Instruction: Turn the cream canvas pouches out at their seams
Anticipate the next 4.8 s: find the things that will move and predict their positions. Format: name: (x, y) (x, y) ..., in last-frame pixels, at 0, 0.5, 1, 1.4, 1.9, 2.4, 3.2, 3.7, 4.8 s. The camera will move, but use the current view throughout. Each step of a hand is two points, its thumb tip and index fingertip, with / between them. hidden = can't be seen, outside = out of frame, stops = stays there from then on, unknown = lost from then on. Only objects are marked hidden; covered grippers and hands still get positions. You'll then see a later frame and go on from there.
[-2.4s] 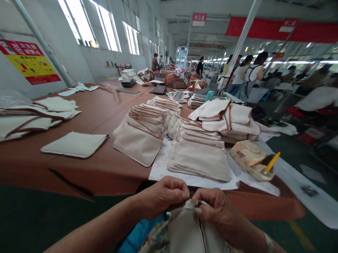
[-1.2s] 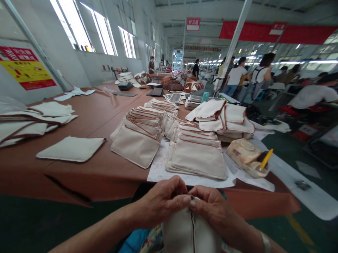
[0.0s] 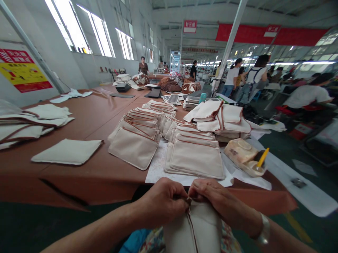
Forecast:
cream canvas pouch: (192, 229) (198, 235) (198, 239) (190, 243) (192, 242) (184, 241) (182, 243) (187, 234) (179, 248)
left hand: (184, 205)/(184, 215) (184, 210)/(184, 214) (182, 216)/(183, 225) (197, 215)/(179, 227) (197, 213)/(184, 224) (195, 208)/(189, 225) (187, 230)/(185, 224) (187, 225)/(184, 223) (195, 220)/(185, 235)
right hand: (194, 185)/(194, 202) (190, 203)/(199, 209) (192, 211)/(198, 217) (193, 214)/(198, 221) (203, 222)/(202, 211) (203, 220)/(195, 221) (198, 216)/(188, 217) (197, 201)/(195, 210) (203, 227)/(192, 220)

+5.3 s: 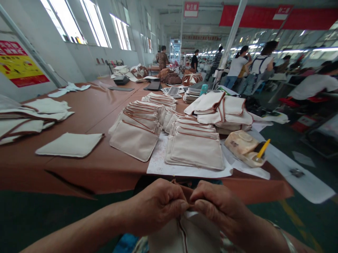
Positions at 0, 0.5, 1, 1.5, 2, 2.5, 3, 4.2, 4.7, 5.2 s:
cream canvas pouch: (184, 233) (188, 231) (187, 219) (190, 219) (194, 220) (183, 224) (192, 222) (188, 224) (187, 228) (188, 228)
left hand: (189, 208)/(179, 221) (188, 205)/(178, 214) (182, 191)/(182, 193) (174, 196)/(181, 197) (180, 201)/(181, 204) (177, 189)/(178, 196) (182, 201)/(189, 197) (188, 207)/(183, 216) (177, 209)/(180, 218) (187, 205)/(184, 217)
right hand: (198, 205)/(196, 214) (195, 209)/(197, 214) (195, 197)/(194, 204) (194, 197)/(186, 196) (198, 200)/(188, 198) (191, 214)/(194, 228) (197, 201)/(191, 208) (192, 203)/(192, 210) (190, 203)/(195, 213) (192, 211)/(198, 210)

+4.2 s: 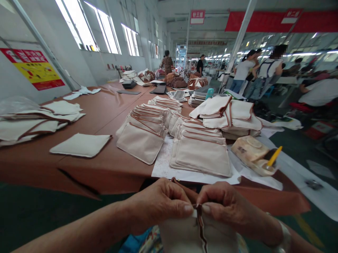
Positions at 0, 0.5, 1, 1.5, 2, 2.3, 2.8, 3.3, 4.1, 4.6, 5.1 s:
cream canvas pouch: (198, 232) (196, 236) (197, 236) (197, 229) (194, 232) (198, 231) (198, 232) (199, 228) (194, 230) (192, 230) (194, 239)
left hand: (198, 214)/(192, 224) (186, 216)/(189, 225) (196, 212)/(193, 224) (194, 204)/(185, 214) (189, 210)/(188, 216) (192, 214)/(190, 211) (192, 217)/(190, 211) (184, 211)/(188, 207) (192, 200)/(191, 204) (198, 200)/(195, 203) (197, 217)/(191, 222)
right hand: (201, 210)/(200, 217) (199, 210)/(204, 221) (200, 218)/(207, 218) (205, 191)/(197, 206) (198, 209)/(199, 212) (198, 208)/(200, 209) (202, 208)/(197, 206) (197, 192)/(200, 202) (195, 215)/(201, 212) (198, 203)/(198, 209) (198, 207)/(198, 210)

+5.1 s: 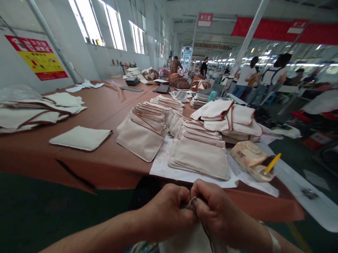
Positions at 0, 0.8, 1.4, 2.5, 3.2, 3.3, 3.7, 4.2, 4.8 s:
cream canvas pouch: (192, 238) (185, 240) (199, 235) (196, 241) (193, 250) (193, 249) (192, 245) (186, 243) (197, 242)
left hand: (196, 216)/(189, 221) (194, 223)/(188, 225) (196, 229)/(191, 225) (190, 220)/(187, 220) (197, 229)/(185, 229) (195, 225)/(185, 227) (189, 226)/(188, 227) (200, 212)/(198, 224) (188, 218)/(186, 225)
right hand: (197, 206)/(197, 209) (198, 215)/(193, 221) (196, 201)/(195, 206) (191, 203)/(195, 213) (195, 221)/(190, 219) (197, 218)/(192, 218) (202, 215)/(193, 219) (200, 223)/(198, 231) (204, 200)/(205, 220)

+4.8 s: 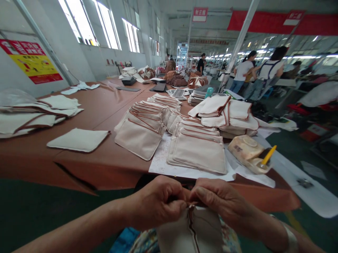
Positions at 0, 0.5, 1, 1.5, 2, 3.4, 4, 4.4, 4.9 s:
cream canvas pouch: (190, 231) (195, 227) (200, 222) (198, 221) (197, 212) (179, 204) (190, 200) (167, 217) (186, 211)
left hand: (182, 209)/(180, 216) (195, 198)/(187, 210) (198, 206)/(185, 209) (195, 197)/(186, 203) (190, 199)/(179, 204) (165, 163)/(170, 197) (172, 202)/(186, 192) (185, 206)/(187, 198) (182, 186)/(181, 194)
right hand: (197, 192)/(198, 211) (198, 199)/(203, 206) (207, 180)/(201, 200) (196, 194)/(205, 202) (205, 185)/(208, 197) (201, 169)/(199, 171) (206, 168)/(203, 167) (191, 195)/(189, 195) (192, 183)/(196, 195)

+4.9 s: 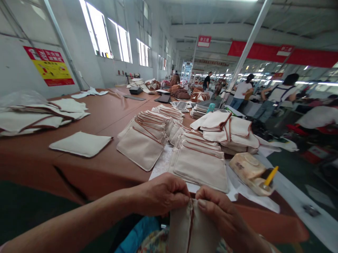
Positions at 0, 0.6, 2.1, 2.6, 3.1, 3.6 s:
cream canvas pouch: (192, 228) (199, 219) hidden (231, 204) (222, 207) (221, 203)
yellow-handled glue brush: (270, 177) (270, 177) (276, 171) (303, 190) (314, 191) (334, 191)
left hand: (189, 201)/(187, 209) (195, 197)/(193, 201) unknown
right hand: (198, 199)/(201, 212) (202, 196)/(204, 206) (272, 167)/(273, 168) (289, 184)/(292, 191) unknown

